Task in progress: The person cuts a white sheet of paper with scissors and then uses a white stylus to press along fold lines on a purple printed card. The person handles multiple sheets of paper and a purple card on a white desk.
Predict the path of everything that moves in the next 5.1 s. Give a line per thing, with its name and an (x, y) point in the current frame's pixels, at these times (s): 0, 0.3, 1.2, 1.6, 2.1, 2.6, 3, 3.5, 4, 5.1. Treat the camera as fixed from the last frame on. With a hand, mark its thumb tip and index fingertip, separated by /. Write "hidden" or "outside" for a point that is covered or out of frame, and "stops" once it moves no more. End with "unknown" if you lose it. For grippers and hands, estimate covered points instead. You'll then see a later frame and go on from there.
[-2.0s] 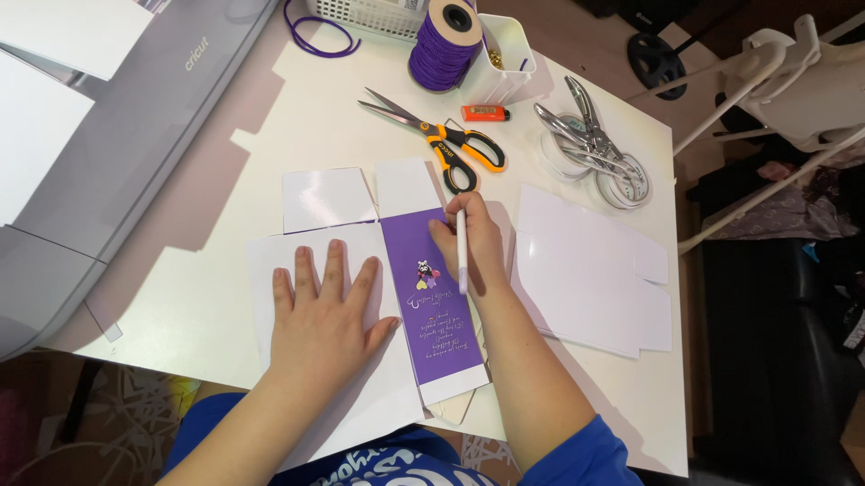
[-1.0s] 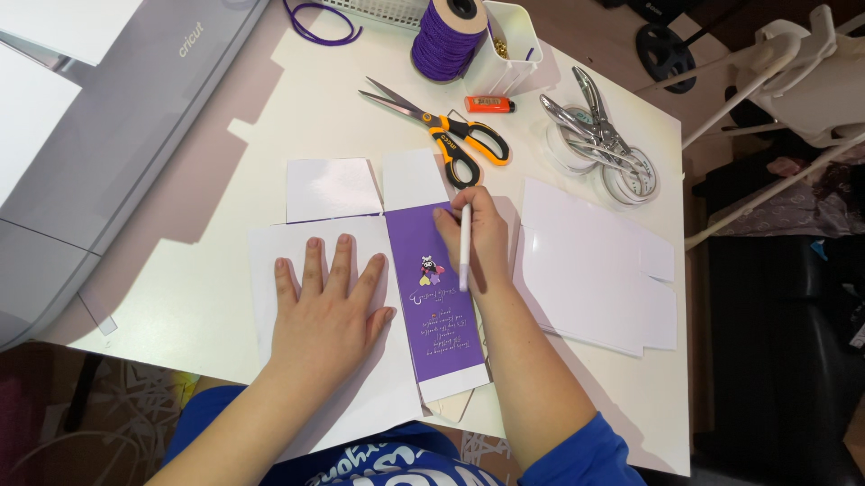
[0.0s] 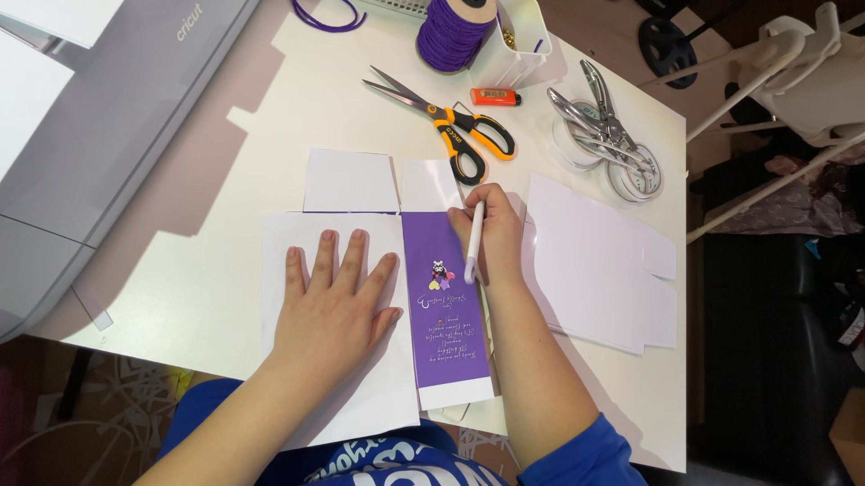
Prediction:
white stylus: (474, 240) (473, 240) (470, 240) (471, 239) (469, 238) (483, 238) (506, 361) (518, 357) (518, 357) (449, 387)
purple printed card with white flaps: (445, 297) (445, 295) (445, 291) (445, 291) (445, 290) (438, 281) (439, 283) (443, 274) stops
plain white paper sheet: (341, 327) (342, 325) (343, 322) (343, 321) (342, 320) (335, 302) (333, 298) (338, 297) (338, 295) (342, 302)
right hand: (454, 214)/(466, 208) (454, 212)/(467, 207) (458, 213)/(466, 208) (457, 213)/(466, 209) (459, 211)/(465, 208) (460, 215)/(474, 214) (455, 345)/(485, 316) (474, 329)/(496, 315) (475, 329)/(497, 318) (410, 396)/(453, 346)

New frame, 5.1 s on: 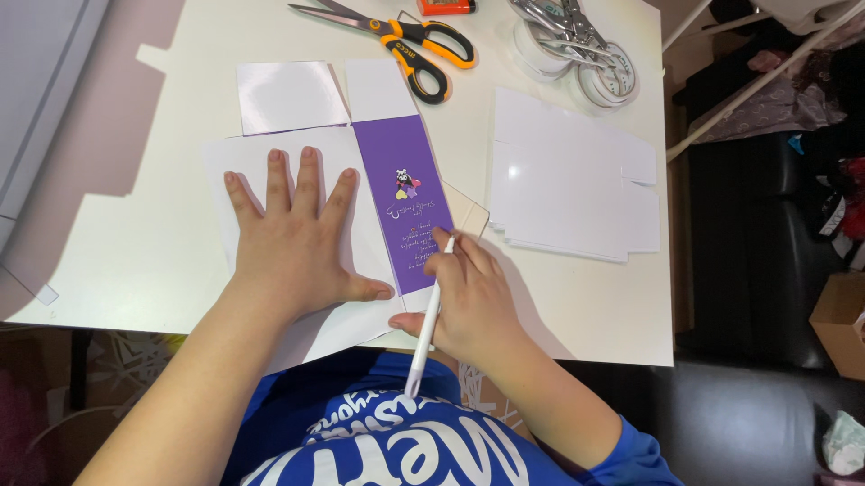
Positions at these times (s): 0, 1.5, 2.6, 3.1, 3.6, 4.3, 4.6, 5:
white stylus: (431, 313) (425, 168) (421, 171) (421, 170) (417, 165) (474, 284) stops
right hand: (393, 327)/(431, 273) (416, 135)/(433, 133) (413, 133)/(429, 135) (416, 133)/(427, 135) (413, 136)/(431, 137) (443, 265)/(465, 243) stops

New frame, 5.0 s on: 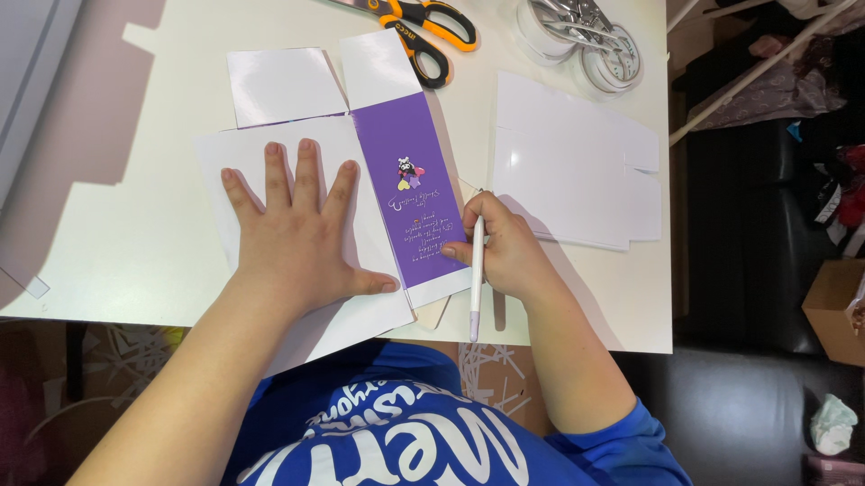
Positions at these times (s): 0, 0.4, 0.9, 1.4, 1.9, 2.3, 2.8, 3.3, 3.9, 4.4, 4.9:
white stylus: (477, 273) (517, 165) (428, 127) (415, 133) (431, 173) (456, 235) (489, 299) (426, 159) (423, 195) (492, 297) (465, 316)
left hand: (402, 285)/(348, 159) (399, 286)/(346, 162) (396, 273)/(344, 162) (393, 275)/(338, 162) (392, 278)/(339, 163) (390, 277)/(337, 163) (390, 278)/(337, 164) (382, 285)/(333, 174) (379, 278)/(331, 171) (367, 244)/(333, 172) (384, 334)/(384, 255)
right hand: (445, 249)/(468, 231) (477, 128)/(430, 132) (365, 116)/(365, 116) (362, 116)/(361, 125) (377, 159)/(381, 171) (397, 220)/(402, 230) (426, 294)/(429, 302) (365, 151)/(364, 140) (372, 185)/(371, 189) (427, 296)/(420, 296) (438, 278)/(468, 265)

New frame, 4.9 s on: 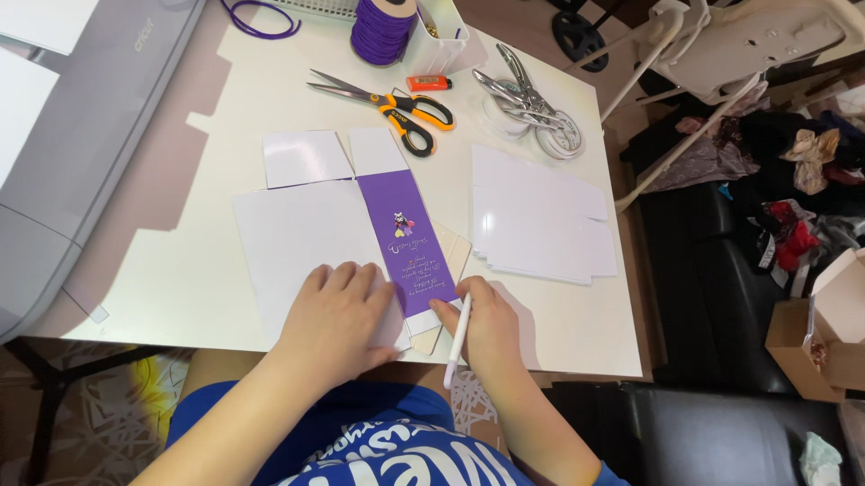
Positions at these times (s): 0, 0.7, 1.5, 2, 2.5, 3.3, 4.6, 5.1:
white stylus: (458, 339) (499, 327) (487, 249) (406, 222) (403, 229) (399, 230) (398, 233) (385, 249)
purple printed card with white flaps: (407, 240) (407, 237) (360, 230) (299, 231) (293, 232) (287, 232) stops
plain white paper sheet: (318, 273) (315, 259) (283, 307) (290, 335) (286, 329) (287, 327) (291, 331) (292, 332)
left hand: (389, 356)/(388, 288) (387, 345)/(392, 296) (368, 331)/(382, 290) (399, 369)/(361, 265) (368, 377)/(375, 273) (385, 336)/(362, 257) stops
right hand: (433, 307)/(458, 296) (447, 301)/(462, 293) (447, 241)/(443, 228) (392, 195)/(401, 184) (382, 200)/(390, 189) (375, 200)/(377, 188) (377, 198)/(377, 190) (368, 212)/(363, 208)

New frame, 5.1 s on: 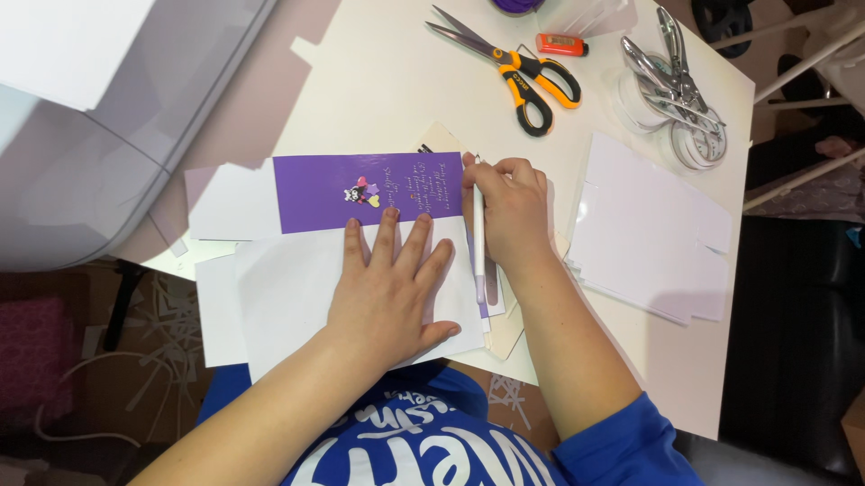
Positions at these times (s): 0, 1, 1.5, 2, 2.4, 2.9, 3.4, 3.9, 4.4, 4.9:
white stylus: (478, 236) (535, 309) (532, 312) (533, 313) (531, 312) (530, 311) (527, 310) (487, 228) stops
left hand: (459, 327)/(448, 241) (459, 329)/(454, 239) (458, 330)/(454, 241) (456, 329)/(454, 241) (457, 330)/(455, 242) (458, 329)/(453, 241) (470, 329)/(470, 249) stops
right hand: (469, 190)/(465, 184) (513, 299)/(514, 272) (507, 306)/(512, 276) (504, 309)/(513, 278) (493, 316)/(512, 278) (493, 315)/(511, 279) (493, 318)/(508, 278) (466, 198)/(483, 185) stops

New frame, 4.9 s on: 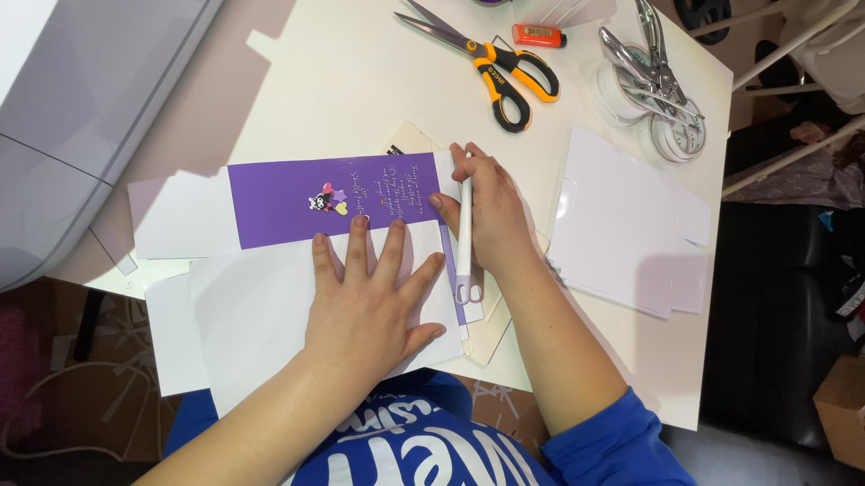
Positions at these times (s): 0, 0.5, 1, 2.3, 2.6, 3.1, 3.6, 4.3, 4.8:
white stylus: (465, 229) (458, 232) (460, 248) (515, 312) (517, 313) (516, 316) (511, 308) (461, 196) (467, 198)
right hand: (437, 196)/(460, 184) (438, 197)/(454, 182) (443, 210)/(448, 199) (494, 294)/(496, 277) (483, 301)/(495, 277) (484, 301)/(496, 279) (477, 289)/(476, 252) (450, 160)/(469, 150) (446, 155)/(460, 140)

